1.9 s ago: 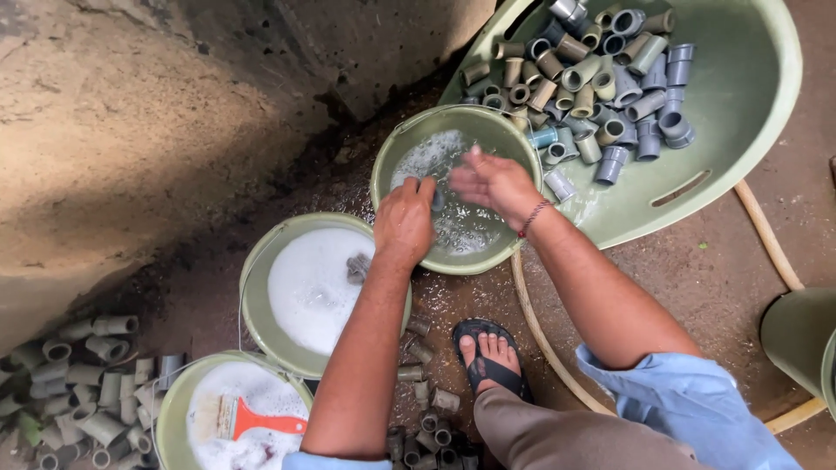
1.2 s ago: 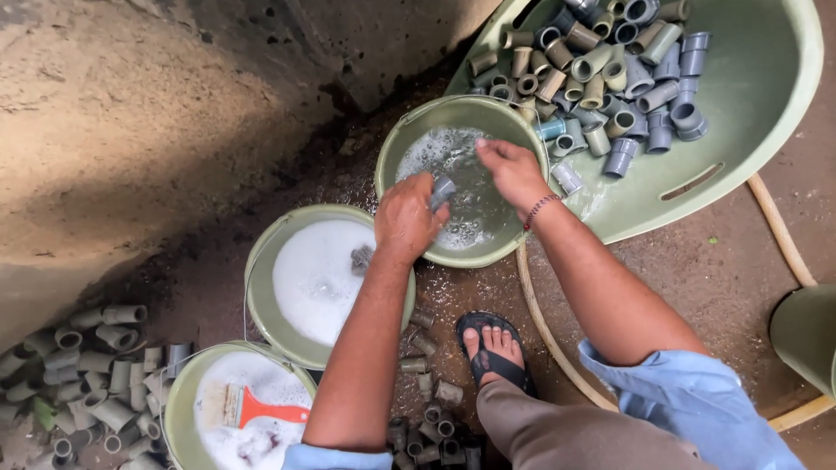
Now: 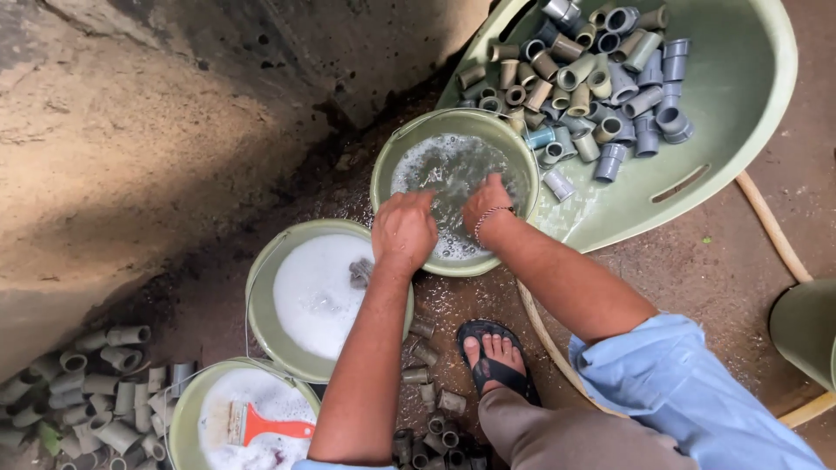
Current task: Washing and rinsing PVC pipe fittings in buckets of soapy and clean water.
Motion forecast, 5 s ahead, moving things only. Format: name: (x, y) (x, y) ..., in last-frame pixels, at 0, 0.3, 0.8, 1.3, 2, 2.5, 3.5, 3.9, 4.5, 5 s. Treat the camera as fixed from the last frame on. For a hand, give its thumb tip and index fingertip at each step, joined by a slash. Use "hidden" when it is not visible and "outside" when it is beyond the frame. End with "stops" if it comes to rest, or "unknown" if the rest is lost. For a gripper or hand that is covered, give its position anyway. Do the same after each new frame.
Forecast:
blue-grey PVC pipe fitting: hidden hidden hidden (447, 201) (443, 192) (459, 185) (469, 161) (582, 19) stops
left hand: (430, 215)/(434, 194) (447, 233)/(437, 177) (436, 217)/(434, 220) (451, 222)/(435, 199) (419, 192)/(409, 165) (440, 205)/(424, 167) (444, 203)/(422, 172) (441, 200)/(423, 174) (389, 236)/(386, 233) (174, 406)/(167, 386)
right hand: (476, 217)/(479, 217) (426, 211)/(433, 201) (447, 169)/(436, 184) (472, 211)/(448, 164) (438, 216)/(430, 179) (439, 188)/(443, 168) (458, 166)/(471, 170) (468, 151)/(513, 101) (421, 230)/(413, 203) (326, 331)/(308, 308)

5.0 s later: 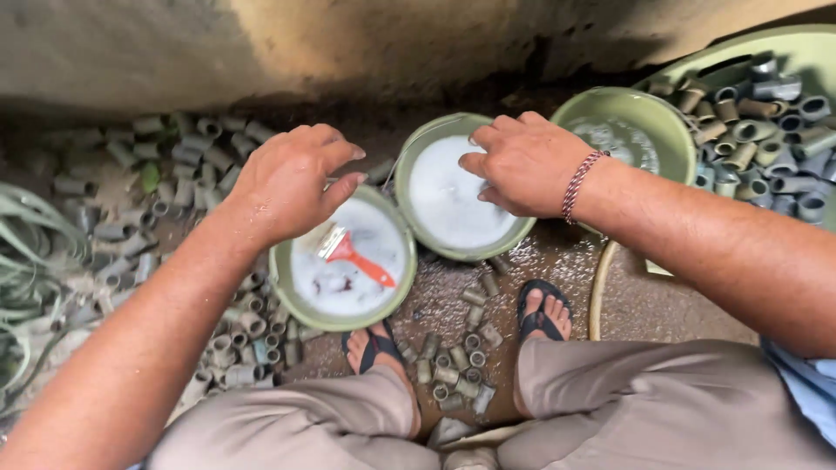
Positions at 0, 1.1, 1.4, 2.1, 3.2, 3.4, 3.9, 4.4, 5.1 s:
grey PVC pipe fitting: hidden hidden hidden (303, 246) (300, 258) (291, 263) (296, 248) (290, 257) (288, 269)
orange-handled paintbrush: (350, 253) (348, 227) (368, 250) (333, 242) (319, 261) (317, 256) (310, 274) (331, 250) (313, 269)
left hand: (352, 179)/(351, 162) (356, 267)/(353, 255) (344, 265)/(350, 258) (301, 266)/(287, 226) (292, 266)/(285, 240) (291, 272)/(283, 236) (291, 275)/(290, 235) (293, 281)/(282, 235) (305, 287)/(254, 229)
right hand: (486, 197)/(482, 171) (360, 233)/(358, 220) (371, 258)/(370, 247) (332, 247)/(333, 239) (309, 268)/(307, 255) (306, 268)/(305, 253) (297, 285)/(290, 278) (318, 256)/(315, 247) (307, 278)/(299, 271)

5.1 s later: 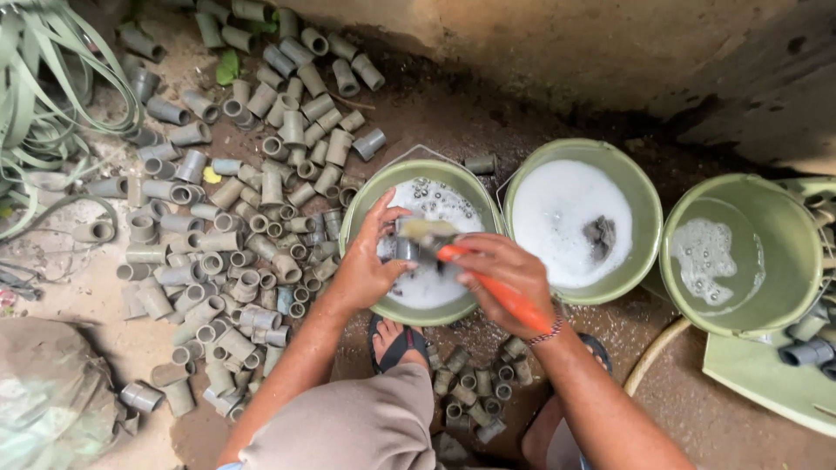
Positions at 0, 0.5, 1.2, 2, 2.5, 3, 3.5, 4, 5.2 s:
grey PVC pipe fitting: (405, 244) (401, 248) (405, 251) (402, 254) (400, 255) (396, 261) (395, 248) (401, 255) (397, 260)
orange-handled paintbrush: (473, 269) (462, 266) (474, 259) (439, 297) (461, 264) (444, 275) (454, 285) (462, 261) (441, 277)
left hand: (413, 268)/(387, 189) (413, 276)/(390, 202) (414, 274)/(385, 205) (413, 287)/(397, 209) (411, 281)/(387, 207) (416, 282)/(390, 207) (407, 279)/(383, 210) (416, 277)/(393, 210) (414, 281)/(387, 209)
right hand: (455, 274)/(449, 263) (447, 273)/(441, 265) (460, 265)/(454, 257) (430, 298)/(419, 299) (450, 267)/(443, 265) (438, 283)/(424, 278) (438, 297)/(430, 290) (451, 260)/(446, 256) (430, 277)/(422, 276)

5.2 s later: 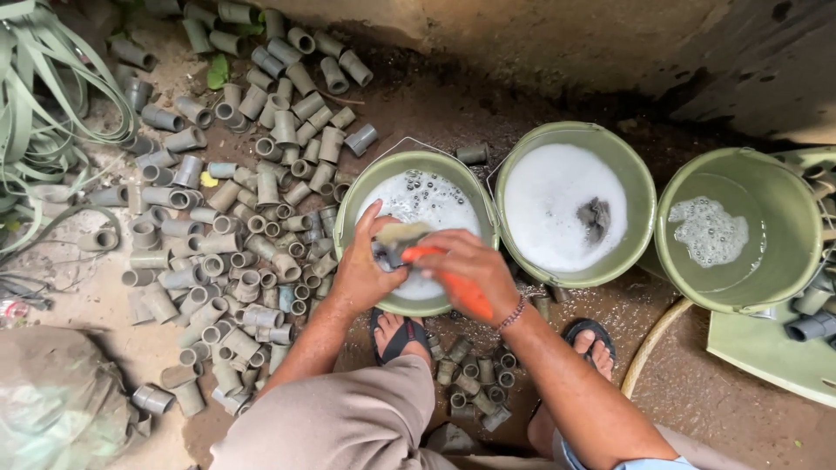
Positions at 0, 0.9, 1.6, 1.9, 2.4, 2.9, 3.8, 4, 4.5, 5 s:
grey PVC pipe fitting: (392, 252) (390, 247) (398, 231) (399, 233) (396, 238) (396, 248) (388, 239) (389, 241) (390, 236) (391, 247)
orange-handled paintbrush: (434, 265) (435, 276) (449, 273) (449, 278) (459, 251) (438, 250) (451, 254) (454, 257) (461, 246) (453, 259)
left hand: (410, 272)/(379, 202) (410, 270)/(383, 196) (410, 267)/(375, 193) (412, 270)/(379, 193) (410, 264)/(372, 191) (404, 272)/(378, 199) (401, 248)/(388, 223) (413, 254)/(404, 230) (403, 254)/(396, 224) (404, 259)/(403, 231)
right hand: (423, 266)/(415, 265) (423, 279)/(415, 280) (439, 278)/(431, 276) (443, 282)/(434, 280) (448, 261)/(438, 251) (428, 255)/(421, 248) (431, 264)/(429, 253) (432, 263)/(432, 254) (448, 252)/(444, 246) (434, 267)/(431, 259)

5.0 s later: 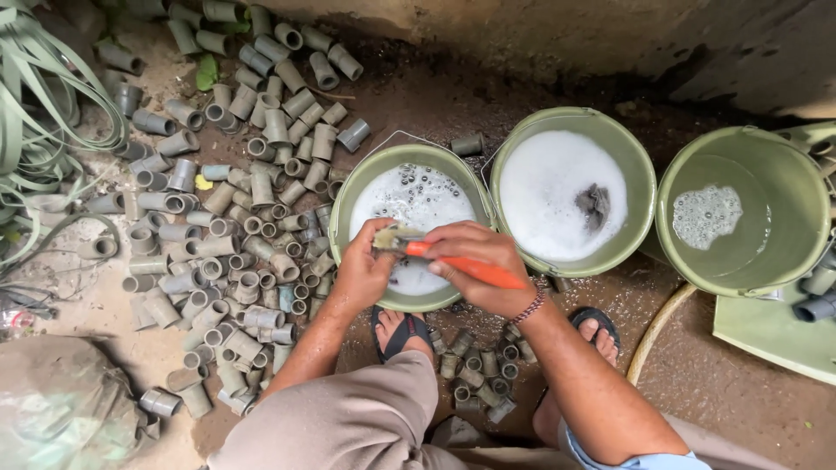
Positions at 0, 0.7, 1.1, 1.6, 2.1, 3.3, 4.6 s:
grey PVC pipe fitting: (385, 244) (369, 231) (375, 241) (384, 232) (385, 236) (387, 234) (370, 221)
orange-handled paintbrush: (444, 256) (442, 252) (449, 241) (464, 234) (455, 234) (424, 262) (423, 238)
left hand: (398, 256)/(396, 228) (386, 237)/(371, 216) (392, 256)/(366, 237) (387, 248)/(381, 212) (388, 245)/(391, 218) (399, 252)/(393, 221) (380, 230)/(368, 203)
right hand: (425, 264)/(422, 257) (422, 260)/(421, 249) (431, 250)/(432, 238) (447, 240)/(446, 231) (443, 244)/(439, 236) (417, 271)/(408, 263) (481, 232)/(467, 210)

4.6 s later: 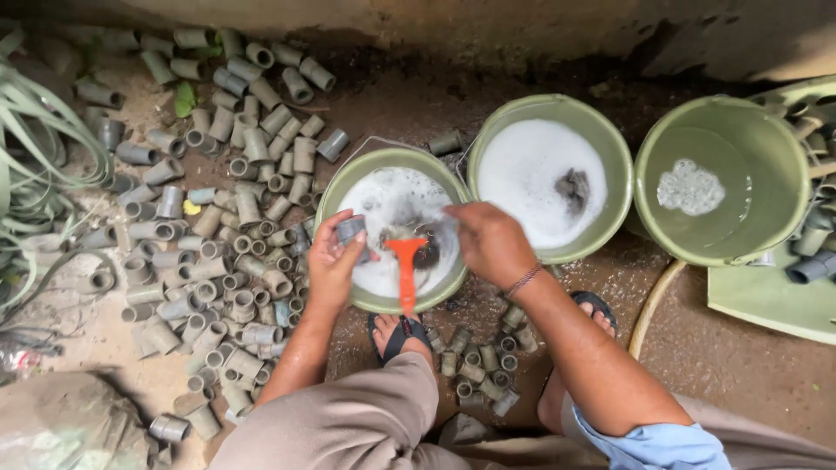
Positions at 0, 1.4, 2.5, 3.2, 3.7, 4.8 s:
grey PVC pipe fitting: (350, 230) (533, 198) (541, 180) (540, 195) (525, 186) hidden
grey scrubbing cloth: (572, 189) (566, 221) (570, 178) (604, 156) (607, 168) (565, 172)
left hand: (360, 237)/(347, 212) (538, 197)/(530, 194) (561, 177)/(561, 175) (555, 164)/(552, 169) (541, 160)/(537, 166) (549, 175)/(563, 194)
right hand: (459, 229)/(443, 209) (565, 201)/(554, 196) (560, 208)/(565, 198) (625, 148)/(621, 151) (652, 136)/(640, 143) (563, 194)/(567, 173)

